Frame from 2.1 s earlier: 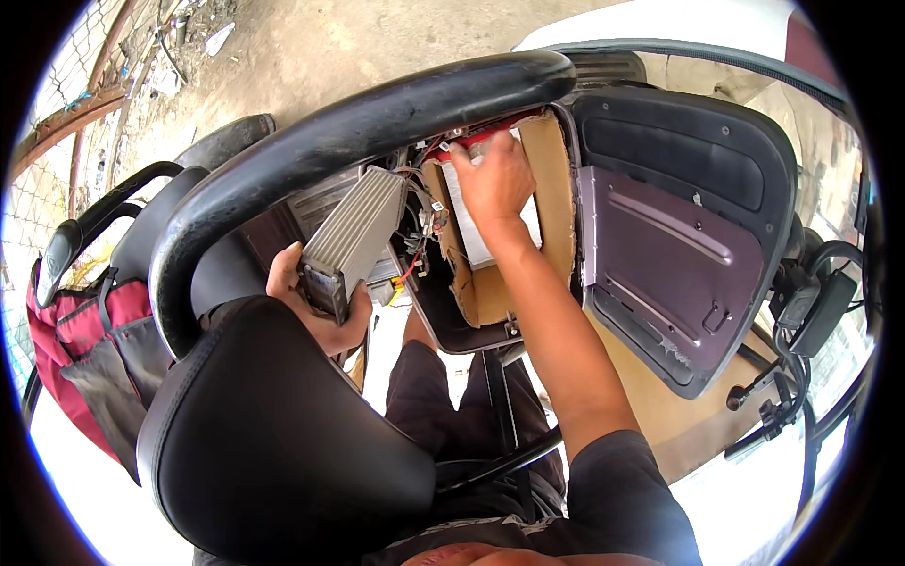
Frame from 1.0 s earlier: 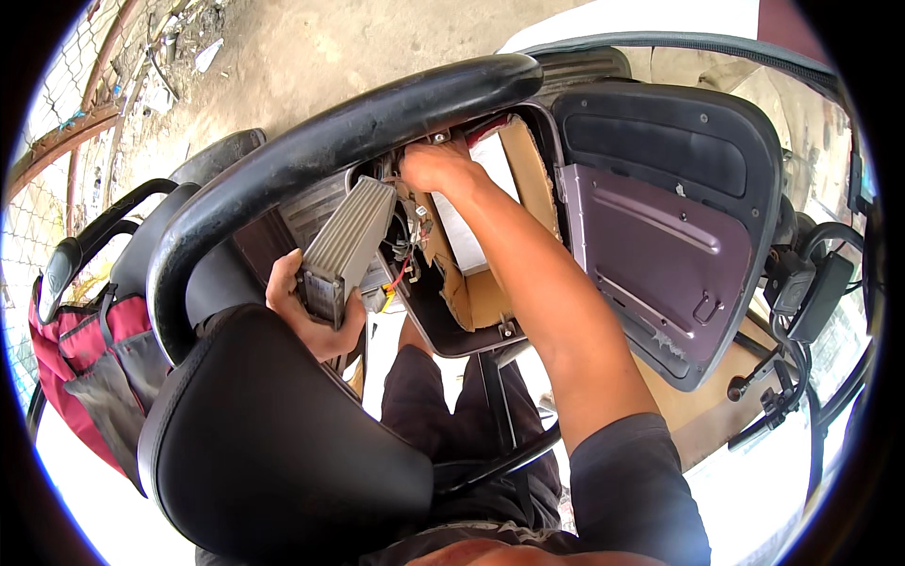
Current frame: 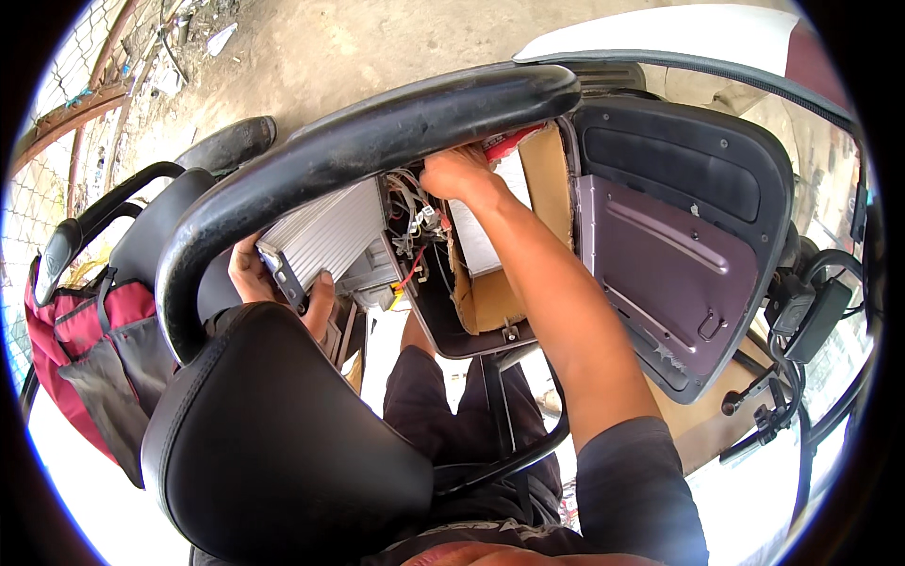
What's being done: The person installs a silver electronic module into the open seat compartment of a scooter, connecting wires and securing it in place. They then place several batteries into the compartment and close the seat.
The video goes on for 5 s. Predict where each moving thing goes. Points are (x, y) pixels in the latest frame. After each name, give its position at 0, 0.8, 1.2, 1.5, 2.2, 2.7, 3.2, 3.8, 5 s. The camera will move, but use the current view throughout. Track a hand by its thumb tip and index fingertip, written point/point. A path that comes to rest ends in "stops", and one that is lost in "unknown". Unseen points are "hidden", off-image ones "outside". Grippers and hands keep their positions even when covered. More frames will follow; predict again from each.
silver ribbed electronic module: (322, 238) (347, 248) (355, 252) (355, 253) (377, 247) (366, 242) (368, 235) (421, 250) (472, 242)
yellow connector block with black and red cable: (393, 294) (393, 294) (393, 294) (393, 294) (393, 294) (393, 294) (393, 294) hidden (383, 270)
bundle of multicolored wires: (414, 209) (421, 211) (421, 223) (418, 223) (427, 217) (425, 210) (420, 172) stops
left hand: (316, 275)/(248, 229) (327, 276)/(316, 263) (353, 299)/(325, 286) (357, 299)/(324, 282) (380, 296)/(323, 265) (374, 290)/(306, 246) (379, 281)/(302, 225) (445, 327)/(403, 286) (385, 262)/(394, 269)
right hand: (430, 171)/(427, 159) (430, 181)/(426, 168) (432, 180)/(423, 174) (427, 170)/(424, 143) (418, 144)/(418, 142) (440, 173)/(427, 156) (436, 261)/(439, 259) (440, 252)/(410, 245) (496, 258)/(467, 234)

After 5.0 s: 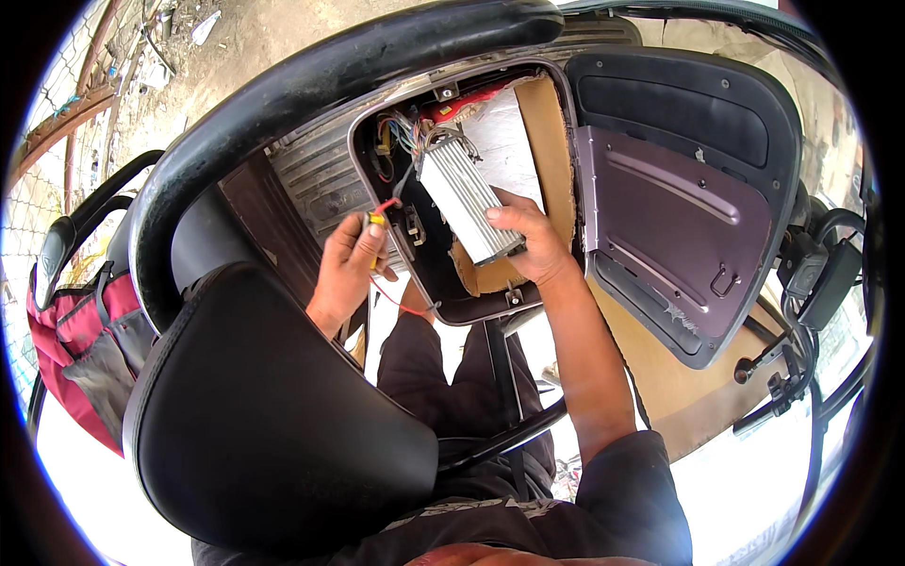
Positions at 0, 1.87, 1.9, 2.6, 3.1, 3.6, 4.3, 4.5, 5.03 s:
silver ribbed electronic module: (468, 200) (501, 169) (504, 172) (506, 156) (409, 152) (416, 214) (415, 212) (411, 215) (398, 206)
yellow connector block with black and red cable: (376, 233) (288, 232) (286, 228) (382, 264) (507, 360) (533, 292) (561, 201) (561, 201) (516, 118)
left hand: (377, 225)/(388, 232) (260, 216)/(303, 249) (256, 210)/(300, 247) (407, 287)/(410, 240) (505, 367)/(532, 338) (525, 354)/(558, 336) (436, 291)/(428, 311) (382, 243)/(387, 275) (392, 216)/(368, 205)
right hand: (494, 214)/(463, 193) (538, 184)/(501, 159) (538, 188)/(501, 160) (569, 134)/(502, 137) (449, 96)/(388, 113) (424, 265)/(433, 187) (425, 263)/(437, 192) (409, 268)/(438, 200) (468, 205)/(459, 204)

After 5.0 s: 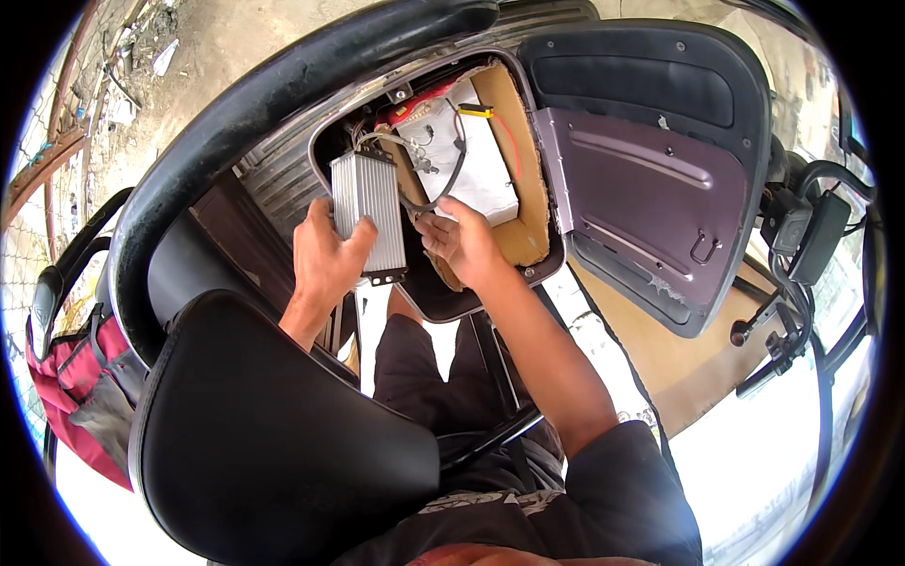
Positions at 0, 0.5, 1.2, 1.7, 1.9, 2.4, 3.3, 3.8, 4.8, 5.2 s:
silver ribbed electronic module: (369, 212) (362, 207) (414, 193) (408, 206) (428, 203) (436, 199) (418, 214) (400, 222) (399, 197) (392, 211)
yellow connector block with black and red cable: (475, 110) (476, 121) (460, 111) (465, 105) (467, 108) (438, 118) stops
left hand: (364, 223)/(340, 215) (364, 218)/(332, 211) (452, 220)/(398, 214) (447, 241)/(383, 207) (454, 249)/(395, 198) (453, 250)/(396, 190) (356, 200)/(356, 190) (396, 221)/(362, 196) (418, 256)/(368, 191) (406, 270)/(369, 201)
right hand: (439, 202)/(431, 202) (443, 199)/(460, 190) (464, 189)/(479, 182) (450, 193)/(466, 185) (445, 199)/(460, 191) (458, 193)/(447, 210) (439, 222)/(411, 225) (415, 249)/(392, 226) (411, 236)/(393, 189) (397, 238)/(382, 204)

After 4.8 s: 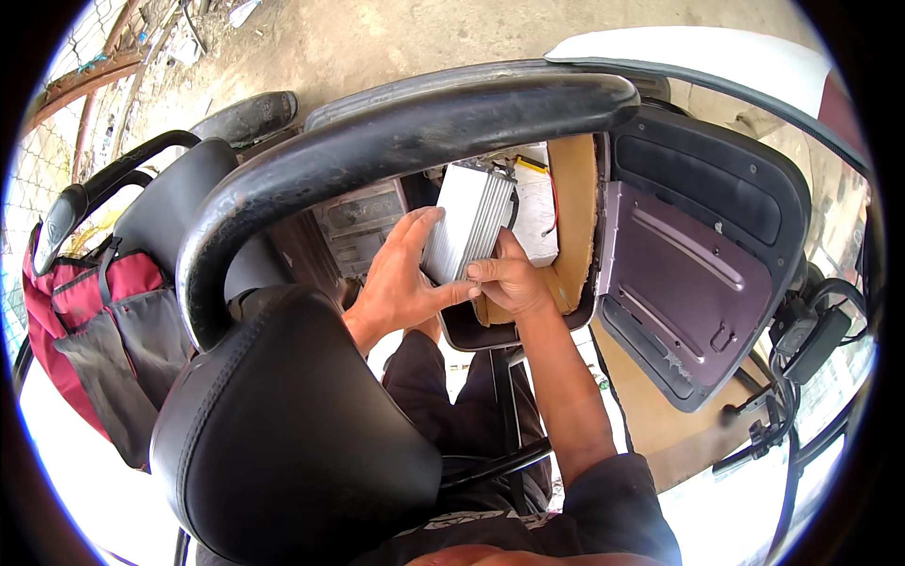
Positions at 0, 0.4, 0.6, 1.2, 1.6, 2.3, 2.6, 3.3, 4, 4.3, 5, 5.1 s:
silver ribbed electronic module: (467, 226) (456, 238) (448, 241) (475, 231) (472, 220) (453, 210) (445, 194) (446, 197) (440, 197) (436, 179) (432, 167) (431, 170)
bundle of multicolored wires: (457, 164) (457, 164) (457, 164) (492, 164) (515, 179) (495, 181) (489, 178) (482, 167) (471, 164) (459, 156) stops
left hand: (472, 288)/(436, 212) (457, 297)/(434, 222) (448, 297)/(443, 228) (438, 277)/(419, 262) (455, 282)/(450, 249) (478, 311)/(468, 246) (481, 292)/(478, 229) (461, 274)/(447, 234) (448, 239)/(386, 182) (434, 237)/(388, 186) (436, 226)/(396, 181) (433, 225)/(396, 183)
right hand: (471, 268)/(459, 216) (460, 267)/(445, 227) (476, 226)/(458, 222) (479, 194)/(485, 169) (476, 183)/(500, 156) (467, 181)/(506, 153) (462, 173)/(502, 153) (449, 177)/(475, 173) (440, 176)/(472, 174) (427, 179)/(461, 179) (422, 184)/(458, 176) (427, 190)/(462, 182)

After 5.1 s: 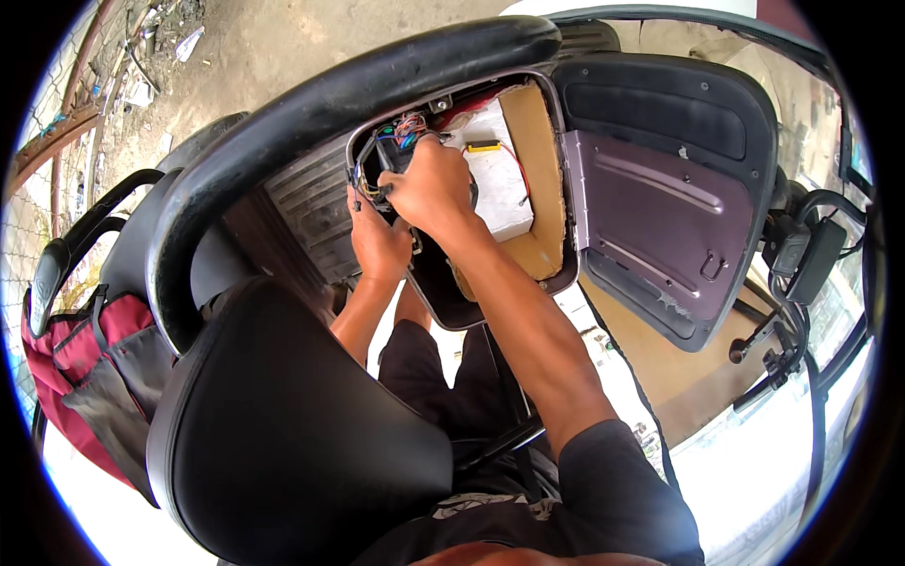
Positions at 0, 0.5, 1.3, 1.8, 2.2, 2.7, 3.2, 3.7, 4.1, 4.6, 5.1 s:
silver ribbed electronic module: (387, 156) (394, 164) (397, 180) (398, 191) (402, 155) (407, 173) (413, 174) (415, 178) (414, 176) (442, 185) (467, 208)
bundle of multicolored wires: (404, 133) (409, 135) (410, 127) (415, 126) (415, 127) (427, 135) (439, 137) (442, 135) (444, 137) (461, 128) (452, 136)
left hand: (401, 211)/(357, 176) (405, 210)/(359, 178) (403, 203)/(377, 194) (409, 221)/(377, 210) (406, 220)/(372, 197) (415, 222)/(364, 196) (424, 224)/(364, 201) (426, 222)/(362, 197) (426, 221)/(363, 196) (444, 262)/(433, 246) (469, 249)/(422, 204)
right hand: (387, 176)/(420, 162) (393, 177)/(422, 170) (387, 150)/(408, 151) (397, 149)/(418, 155) (397, 151)/(420, 157) (415, 169)/(438, 157) (441, 169)/(439, 149) (451, 172)/(455, 154) (437, 171)/(442, 160) (456, 165)/(453, 135) (477, 174)/(477, 165)

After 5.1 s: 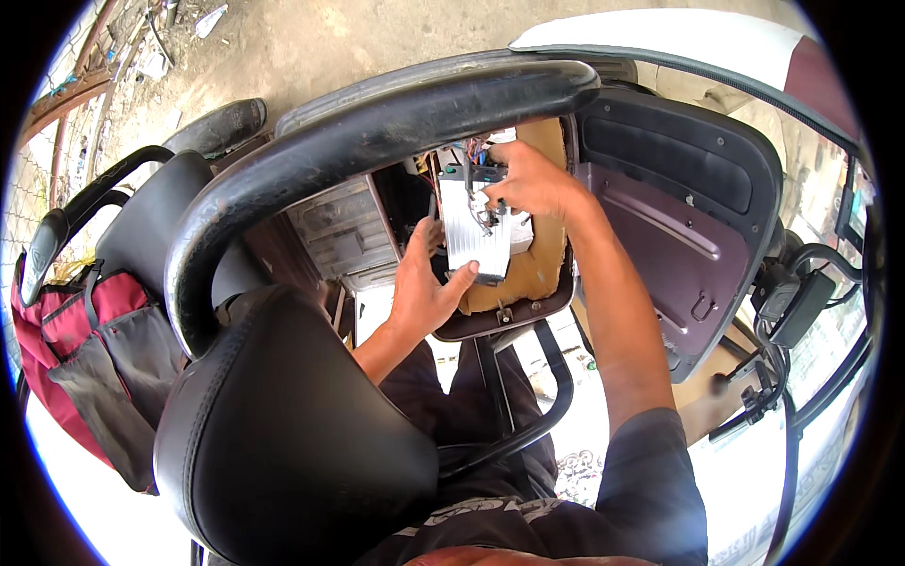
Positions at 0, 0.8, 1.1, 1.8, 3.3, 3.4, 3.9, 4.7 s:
silver ribbed electronic module: (475, 225) (432, 220) (429, 216) (425, 215) (427, 211) (426, 211) (401, 189) (393, 169)
bundle of multicolored wires: (475, 158) (391, 202) (391, 202) (391, 202) hidden hidden hidden hidden
left hand: (473, 266)/(431, 217) (445, 233)/(452, 231) (432, 216)/(454, 222) (411, 190)/(443, 205) (380, 156)/(373, 146) (382, 157)/(374, 146) (382, 200)/(361, 158) (390, 193)/(366, 163)
right hand: (489, 193)/(490, 183) (414, 203)/(437, 202) (420, 193)/(420, 209) (431, 201)/(417, 203) (443, 214)/(430, 200) (439, 215)/(426, 201) (407, 183)/(404, 196) (398, 160)/(400, 177)

